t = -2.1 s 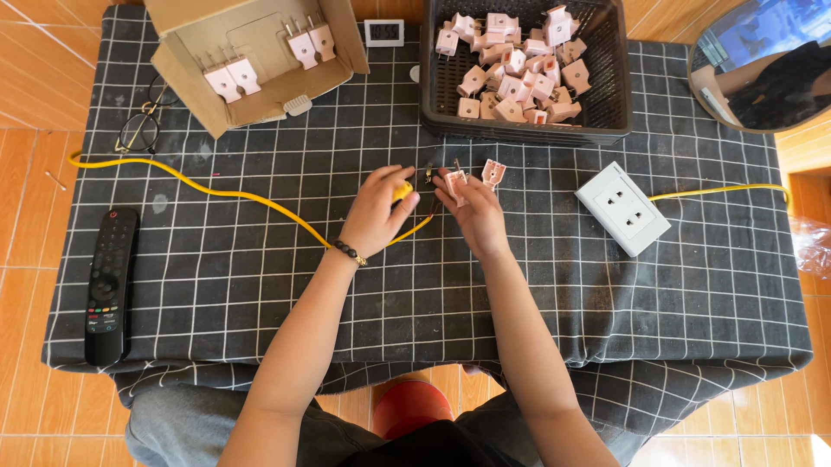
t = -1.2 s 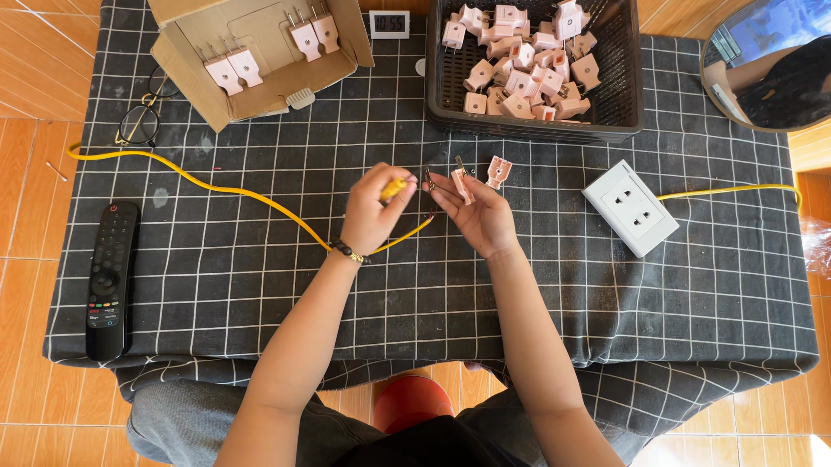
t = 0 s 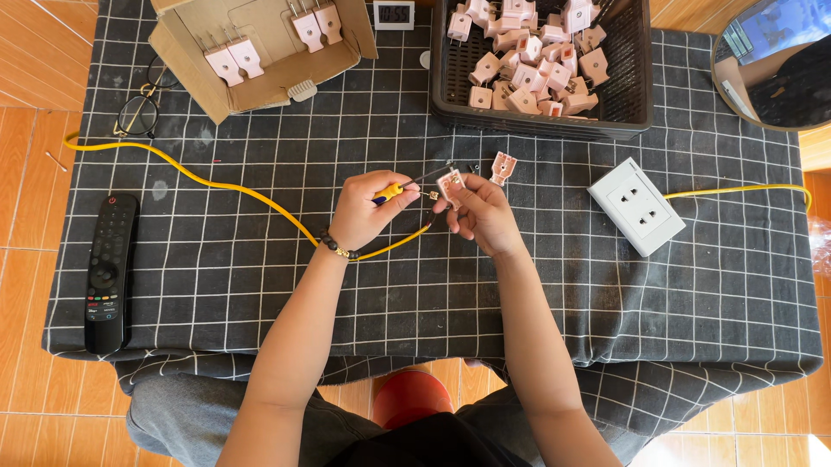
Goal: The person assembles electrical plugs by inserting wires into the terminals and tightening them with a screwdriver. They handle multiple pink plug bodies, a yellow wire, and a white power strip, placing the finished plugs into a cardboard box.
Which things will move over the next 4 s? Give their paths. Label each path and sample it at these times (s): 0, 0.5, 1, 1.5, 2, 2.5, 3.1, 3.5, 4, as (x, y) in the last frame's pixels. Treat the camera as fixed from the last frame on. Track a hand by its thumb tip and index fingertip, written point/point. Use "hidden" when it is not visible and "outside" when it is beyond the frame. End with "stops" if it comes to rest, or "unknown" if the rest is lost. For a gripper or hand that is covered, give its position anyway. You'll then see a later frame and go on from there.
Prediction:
yellow and blue screwdriver: (397, 188) (408, 195) (407, 195) (419, 177) (425, 184) stops
pink plug body with prongs: (451, 187) (440, 202) (444, 202) (479, 169) (486, 168) (486, 172) (480, 176) stops
brass plug prong: (430, 195) (430, 198) (433, 199) (475, 164) (482, 161) (478, 158) (472, 161) stops
left hand: (411, 190)/(416, 187) (420, 197)/(426, 194) (417, 197)/(423, 192) (413, 189)/(403, 173) (414, 195)/(417, 181) (413, 186)/(416, 188) (413, 183)/(409, 184) (405, 177)/(404, 159) (412, 181)/(412, 155)
right hand: (453, 183)/(441, 184) (441, 192)/(433, 205) (433, 207)/(430, 204) (472, 170)/(471, 166) (480, 169)/(482, 164) (478, 172)/(485, 167) (474, 179)/(479, 171) stops

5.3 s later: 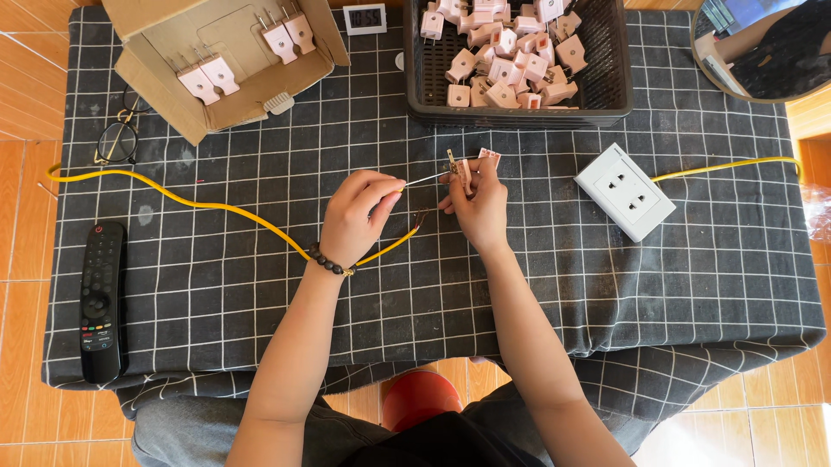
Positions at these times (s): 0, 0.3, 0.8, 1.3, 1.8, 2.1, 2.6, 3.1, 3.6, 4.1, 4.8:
yellow and blue screwdriver: (399, 187) (399, 185) (344, 162) (336, 168) stops
pink plug body with prongs: (462, 175) (464, 174) (448, 175) (446, 178) (441, 183) (421, 195) (414, 202) (418, 201) (476, 164) (475, 164) (440, 186)
pink plug cover half: (488, 160) (488, 160) (488, 160) (488, 160) (488, 160) (488, 160) (488, 160) (488, 160) hidden hidden (427, 197)
brass plug prong: (452, 162) (414, 161) (414, 161) (401, 172) (401, 192) (404, 193) (406, 201) hidden hidden hidden hidden
left hand: (397, 190)/(406, 183) (396, 193)/(406, 192) (345, 164)/(345, 154) (362, 172)/(366, 151) (386, 190)/(397, 186) (388, 190)/(399, 187) (397, 197)/(407, 198) (403, 194)/(405, 183) (387, 181)/(388, 168) (388, 182)/(393, 175) (434, 223)/(424, 177)
right hand: (455, 177)/(461, 169) (455, 176)/(460, 169) (444, 172)/(436, 164) (445, 173)/(434, 176) (437, 180)/(427, 187) (416, 198)/(410, 202) (405, 206)/(403, 216) (407, 202)/(400, 204) (468, 161)/(475, 163) (472, 162)/(477, 174) (445, 176)/(426, 180)

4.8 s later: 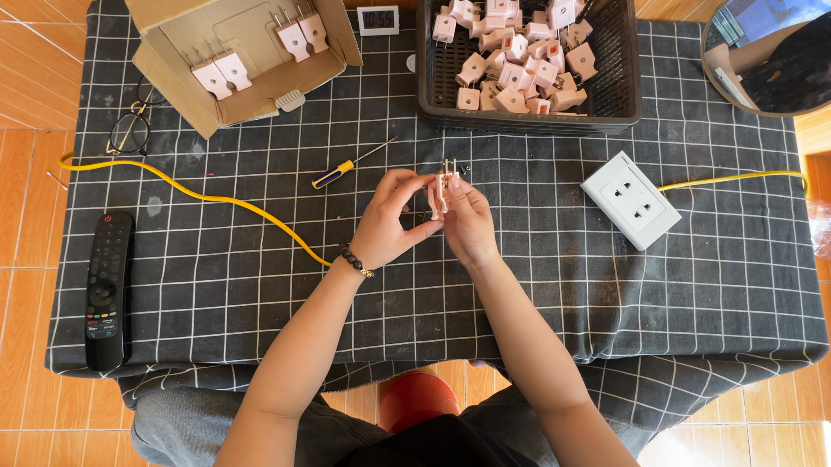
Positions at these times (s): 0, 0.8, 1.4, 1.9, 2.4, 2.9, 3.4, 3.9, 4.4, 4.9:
pink plug body with prongs: (448, 187) (433, 188) (427, 190) (424, 189) (413, 184) (414, 185) (413, 184) (398, 174) stops
pink plug cover half: (435, 197) (415, 189) (420, 190) (421, 187) (412, 182) (413, 183) (414, 184) (398, 174) stops
small dark screw: (462, 171) (462, 171) (462, 171) (462, 171) (462, 171) (462, 174) (423, 189) (434, 221) (444, 249) (450, 236)
left hand: (441, 224)/(432, 178) (424, 205)/(415, 167) (423, 207)/(426, 176) (419, 190)/(420, 175) (409, 182)/(407, 174) (412, 183)/(408, 175) (413, 180)/(407, 176) (395, 172)/(390, 167) stops
right hand: (453, 177)/(434, 181) (450, 174)/(423, 172) (413, 199)/(410, 178) (416, 199)/(422, 176) (471, 175)/(474, 166) (463, 173)/(467, 171) (426, 191)/(428, 189) (446, 188)/(448, 183) (450, 254)/(445, 248) (454, 237)/(457, 226)

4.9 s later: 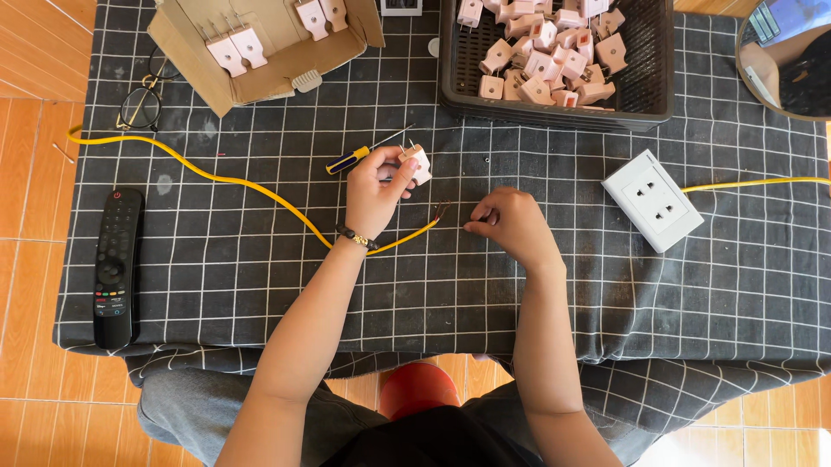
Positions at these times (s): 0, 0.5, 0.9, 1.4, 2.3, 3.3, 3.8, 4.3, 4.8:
pink plug body with prongs: (415, 163) (419, 167) (421, 169) (419, 169) (428, 174) (432, 170) (431, 172) (432, 173) (441, 189)
pink plug cover half: (415, 163) (419, 167) (421, 169) (419, 169) (428, 174) (432, 170) (431, 172) (432, 173) (441, 189)
small dark screw: (465, 228) (470, 229) (477, 224) (494, 189) (479, 177) (438, 177) hidden hidden hidden
left hand: (416, 162)/(411, 156) (419, 165)/(413, 159) (420, 168)/(414, 160) (418, 168)/(413, 160) (429, 172)/(423, 165) (433, 175)/(431, 169) (426, 171)/(424, 164) (427, 173)/(427, 165) (434, 180)/(440, 171)
right hand: (468, 230)/(472, 218) (476, 229)/(483, 224) (479, 228)/(483, 219) (501, 195)/(496, 187) (483, 181)/(485, 173) (437, 181)/(441, 174) (481, 163)/(485, 155) (494, 161)/(496, 162) (443, 180)/(435, 183)

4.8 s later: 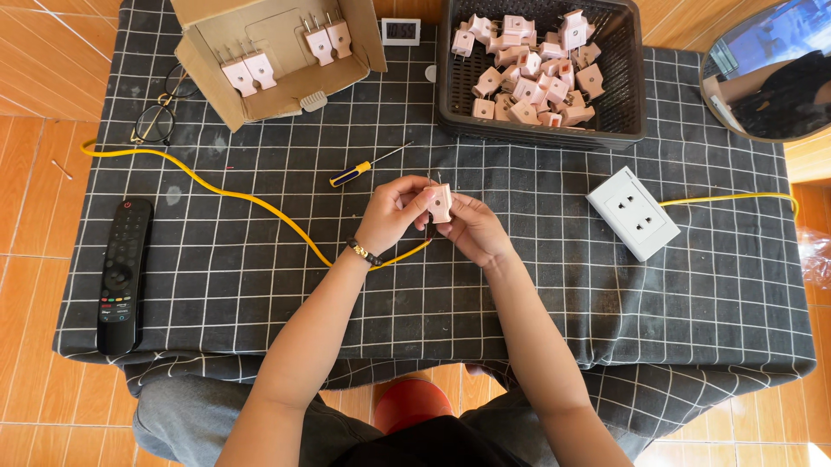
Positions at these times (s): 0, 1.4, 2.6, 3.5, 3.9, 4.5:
yellow and blue screwdriver: (364, 167) (426, 188) stops
pink plug body with prongs: (439, 202) (498, 164) (489, 170) stops
pink plug cover half: (439, 202) (498, 164) (489, 170) stops
left hand: (433, 194)/(438, 186) (426, 194)/(426, 183) (423, 188)/(425, 173) (424, 187)/(416, 161) stops
right hand: (441, 194)/(433, 197) (487, 173)/(494, 168) (476, 182)/(496, 178) stops

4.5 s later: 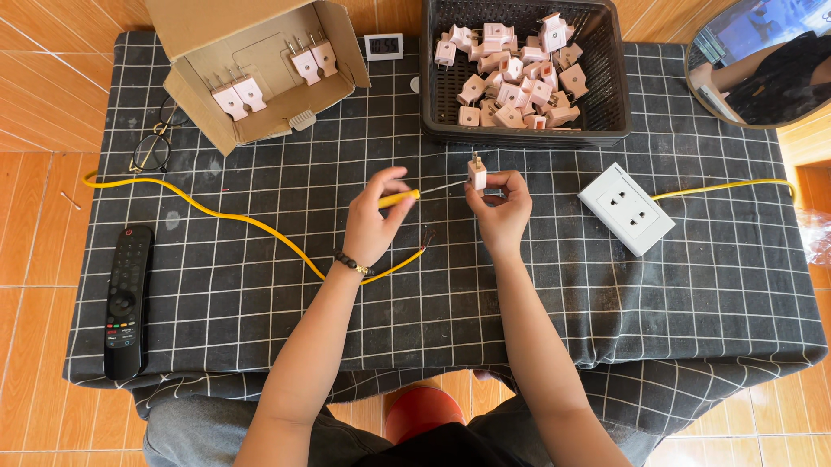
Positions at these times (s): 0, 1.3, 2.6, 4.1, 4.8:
pink plug body with prongs: (476, 174) (477, 176) (494, 166) (264, 84) (264, 84)
pink plug cover half: (476, 174) (477, 176) (494, 166) (264, 84) (264, 84)
left hand: (410, 197)/(403, 170) (407, 194)/(415, 191) (413, 204)/(415, 189) (394, 208)/(386, 215) (409, 195)/(408, 181)
right hand: (467, 186)/(485, 182) (468, 188)/(486, 183) (483, 179)/(501, 172) (284, 91)/(277, 70) (432, 70)/(427, 64)

